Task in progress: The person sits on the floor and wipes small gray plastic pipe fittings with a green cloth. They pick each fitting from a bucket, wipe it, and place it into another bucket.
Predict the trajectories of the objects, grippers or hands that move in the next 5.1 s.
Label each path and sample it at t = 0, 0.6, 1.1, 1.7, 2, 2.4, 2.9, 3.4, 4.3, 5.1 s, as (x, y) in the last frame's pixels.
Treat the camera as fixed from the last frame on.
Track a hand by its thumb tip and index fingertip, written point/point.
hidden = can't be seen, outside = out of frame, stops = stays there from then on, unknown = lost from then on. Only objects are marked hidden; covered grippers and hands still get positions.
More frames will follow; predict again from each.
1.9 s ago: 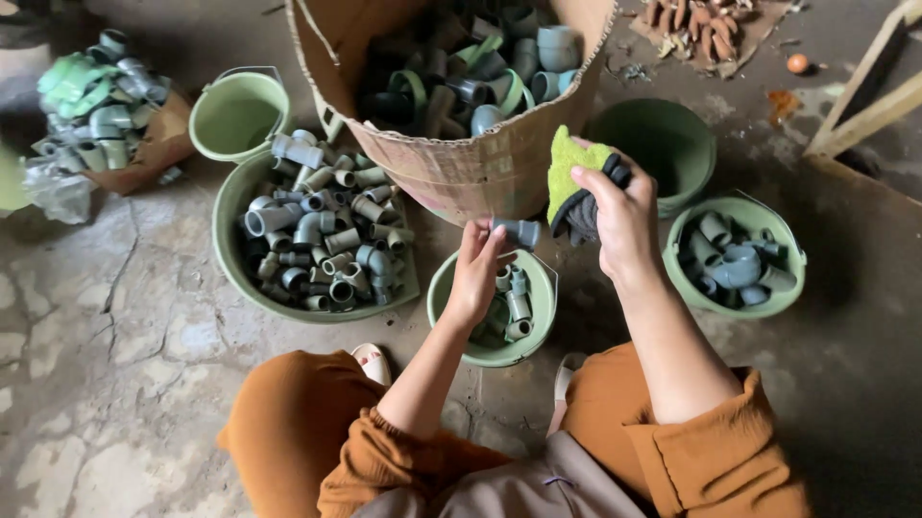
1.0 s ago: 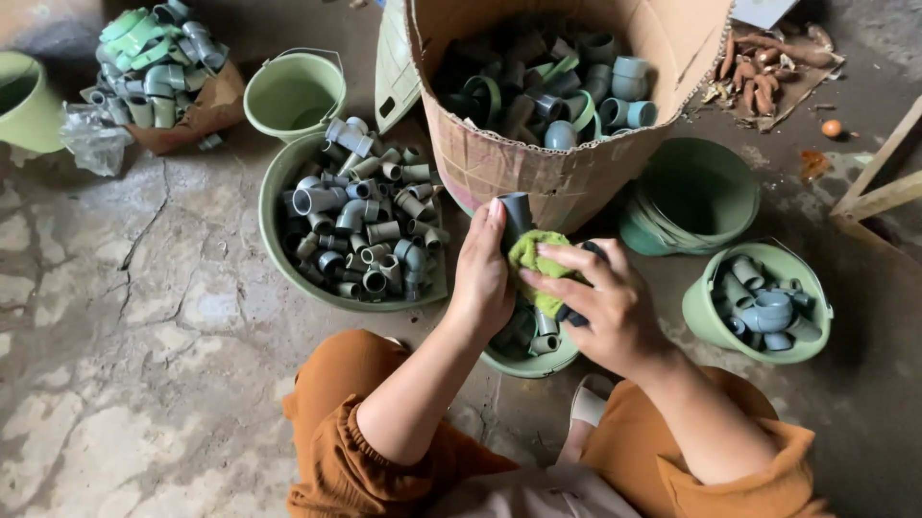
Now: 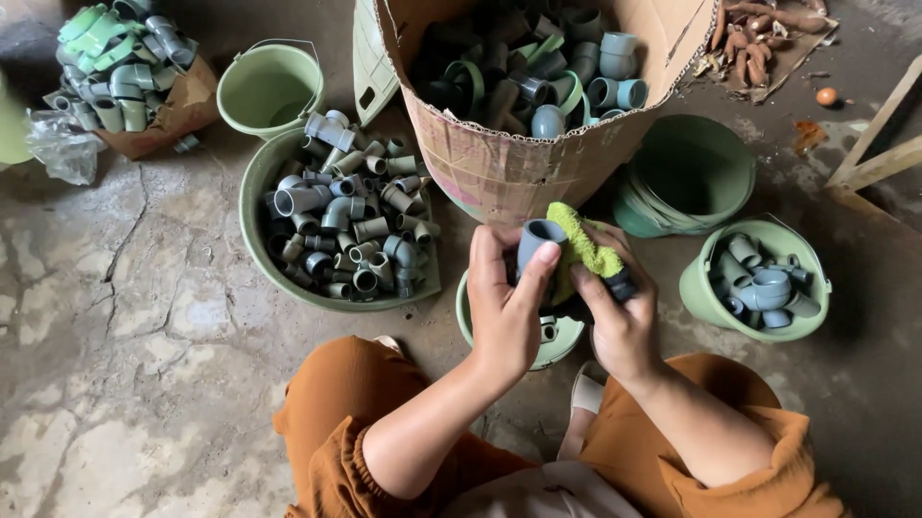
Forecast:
green and dark gray cloth: (585, 250) (598, 241) (606, 237) (602, 235) (609, 230) (594, 234) (528, 270) (584, 255) (629, 216) (688, 180)
blue-gray pipe coupling: (539, 250) (557, 249) (558, 244) (554, 250) (568, 245) (549, 243) (509, 226) (523, 225) (538, 230) (558, 43)
left hand: (554, 249)/(529, 240) (584, 260)/(538, 247) (592, 272)/(544, 246) (585, 278)/(548, 236) (574, 265)/(553, 230) (580, 270)/(554, 234) (495, 216)/(546, 221) (520, 223)/(537, 217) (548, 232)/(539, 198) (553, 18)/(547, 32)
right hand: (571, 260)/(574, 223) (583, 251)/(590, 215) (591, 240)/(598, 207) (586, 243)/(593, 210) (596, 237)/(601, 206) (578, 244)/(587, 210) (532, 300)/(504, 286) (588, 278)/(572, 256) (622, 219)/(629, 185) (681, 167)/(695, 148)

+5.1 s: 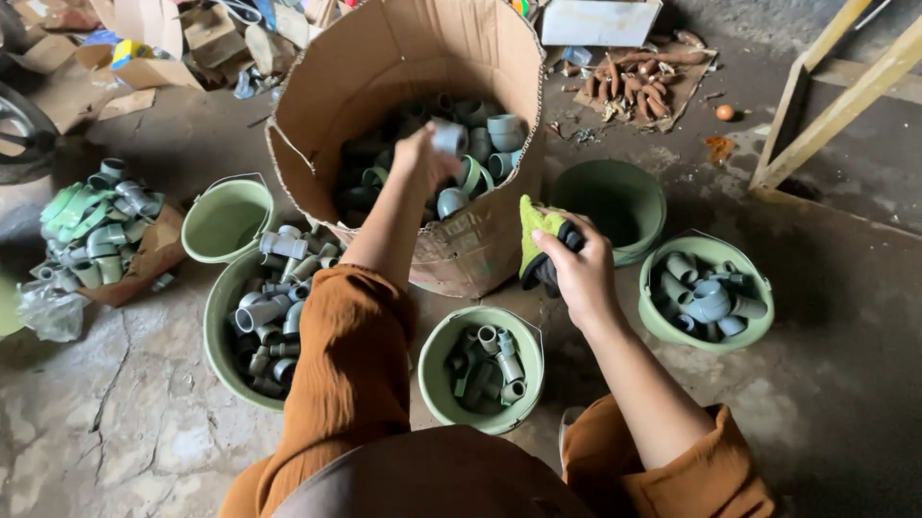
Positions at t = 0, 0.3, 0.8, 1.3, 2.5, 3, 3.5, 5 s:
green and dark gray cloth: (542, 242) (552, 236) (560, 236) (563, 234) (441, 312) (454, 307) (465, 295) (463, 296)
olive-gray pipe coupling: hidden hidden hidden hidden (365, 297) (416, 318) (434, 305) (418, 309)
left hand: (435, 123)/(437, 132) (448, 92)/(469, 106) (496, 378)/(492, 369) (513, 359)/(500, 361) (342, 287)/(362, 273) (394, 306)/(399, 282) (430, 319)/(415, 291) (413, 319)/(410, 288)
right hand: (530, 234)/(540, 215) (549, 227)/(554, 209) (555, 225)/(561, 218) (557, 221)/(562, 213) (455, 331)/(432, 316) (445, 311)/(444, 285) (457, 291)/(459, 269) (447, 300)/(451, 273)

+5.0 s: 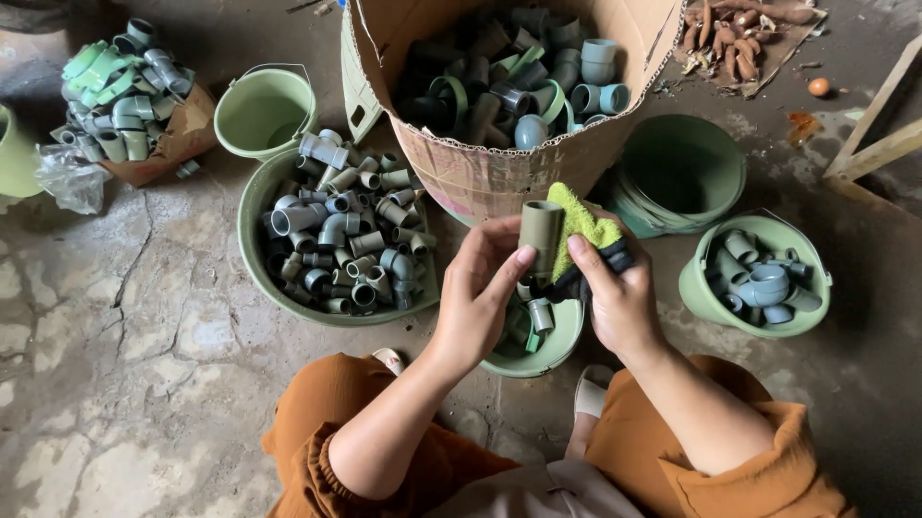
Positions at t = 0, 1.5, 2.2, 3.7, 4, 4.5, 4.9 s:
green and dark gray cloth: (585, 235) (519, 265) (594, 241) (633, 197) (658, 186) (661, 185) (671, 190)
olive-gray pipe coupling: (540, 240) (483, 224) (531, 260) (519, 41) hidden hidden hidden
left hand: (538, 250)/(529, 217) (477, 222)/(487, 236) (535, 270)/(537, 221) (542, 64)/(515, 31) (523, 150)/(497, 134) (573, 2)/(579, 44) (545, 352)/(526, 334)
right hand: (570, 236)/(572, 208) (530, 286)/(504, 278) (591, 250)/(600, 221) (628, 189)/(635, 162) (642, 179)/(659, 152) (653, 178)/(664, 151) (663, 178)/(674, 158)

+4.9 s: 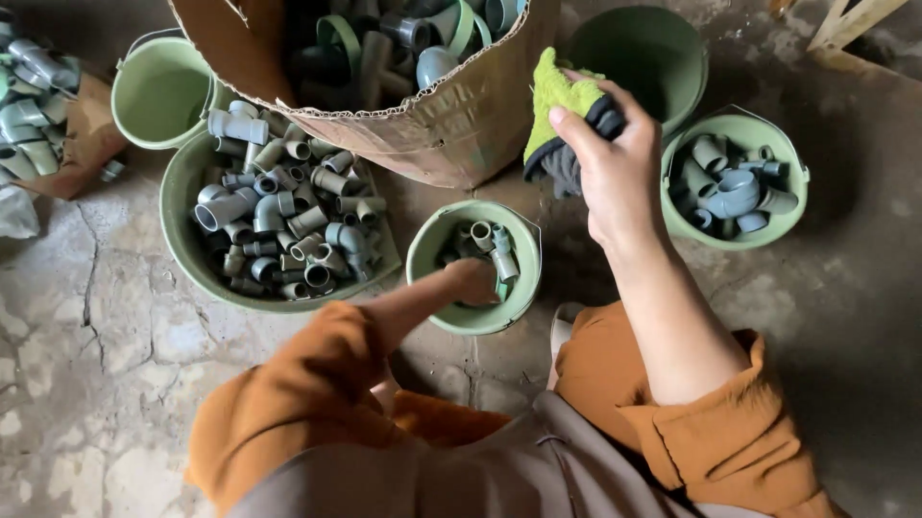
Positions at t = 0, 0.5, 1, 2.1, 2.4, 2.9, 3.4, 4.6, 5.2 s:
green and dark gray cloth: (566, 124) (569, 117) (551, 127) (381, 282) (410, 259) (396, 269) (402, 273) (433, 246) (447, 230)
wide gray-green pipe coupling: (481, 236) (485, 226) (494, 212) (303, 233) (316, 244) (334, 252) (346, 261) (351, 268) (378, 248)
left hand: (505, 303)/(486, 286) (475, 238)/(477, 228) (484, 207)/(480, 213) (274, 210)/(316, 194) (263, 210)/(327, 192) (329, 232)/(351, 212) (297, 216)/(356, 196) (381, 248)/(372, 211) (384, 245)/(388, 214)
right hand: (554, 111)/(564, 82) (555, 109)/(564, 75) (519, 118)/(534, 83) (414, 296)/(353, 304) (419, 281)/(394, 258) (412, 291)/(370, 267) (421, 296)/(379, 272) (409, 251)/(418, 207) (424, 226)/(431, 192)

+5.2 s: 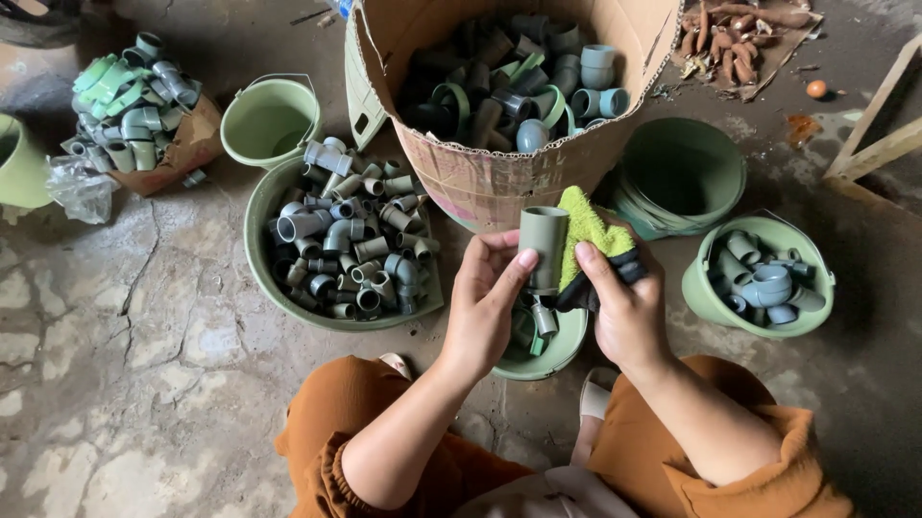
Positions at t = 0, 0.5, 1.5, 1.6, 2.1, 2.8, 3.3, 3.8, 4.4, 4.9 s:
green and dark gray cloth: (594, 246) (591, 237) (595, 232) (572, 233) (565, 253) (612, 252) (544, 293) (563, 291) (645, 201) (678, 187)
wide gray-green pipe coupling: (542, 249) (540, 241) (515, 242) (513, 241) (492, 229) (518, 268) (514, 255) (513, 234) (512, 209) (539, 84)
left hand: (531, 253)/(525, 232) (540, 254)/(527, 231) (511, 236)/(536, 245) (508, 234)/(529, 247) (488, 226)/(509, 229) (536, 275)/(523, 237) (524, 274)/(518, 236) (547, 290)/(546, 251) (537, 223)/(523, 186) (546, 63)/(513, 80)
right hand: (578, 238)/(582, 215) (576, 233)/(583, 228) (584, 223)/(592, 203) (560, 249)/(565, 215) (576, 268)/(549, 246) (604, 261)/(616, 226) (561, 317)/(540, 313) (577, 317)/(541, 289) (635, 199)/(644, 169) (665, 173)/(677, 162)

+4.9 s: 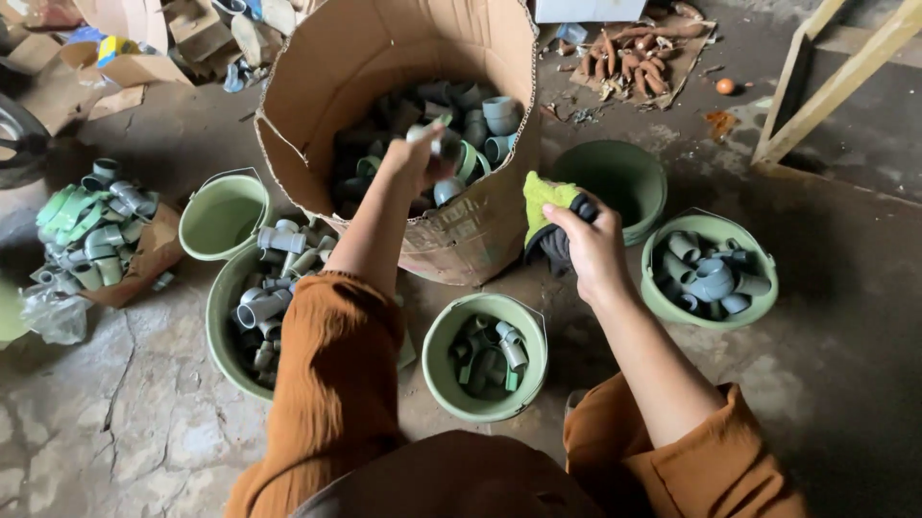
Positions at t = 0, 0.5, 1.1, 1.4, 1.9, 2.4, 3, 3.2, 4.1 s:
green and dark gray cloth: (553, 217) (571, 213) (559, 213) (547, 217) (530, 235) (419, 306) (433, 284) (461, 282) (452, 283)
small teal threaded pipe adapter: (507, 332) (507, 332) (506, 331) (502, 320) (493, 294) (399, 256) (402, 277) (420, 284) (421, 275)
left hand: (441, 123)/(422, 140) (516, 237)/(526, 269) (500, 347)/(513, 324) (507, 343)/(515, 325) (478, 286)/(485, 286) (370, 257)/(382, 251) (407, 288)/(394, 263) (415, 297)/(404, 267) (397, 281)/(392, 265)
right hand: (538, 208)/(548, 195) (566, 206)/(581, 197) (551, 201)/(568, 210) (539, 207)/(544, 201) (512, 219)/(528, 212) (446, 336)/(422, 331) (441, 295)/(419, 273) (453, 283)/(447, 255) (438, 279)/(442, 256)

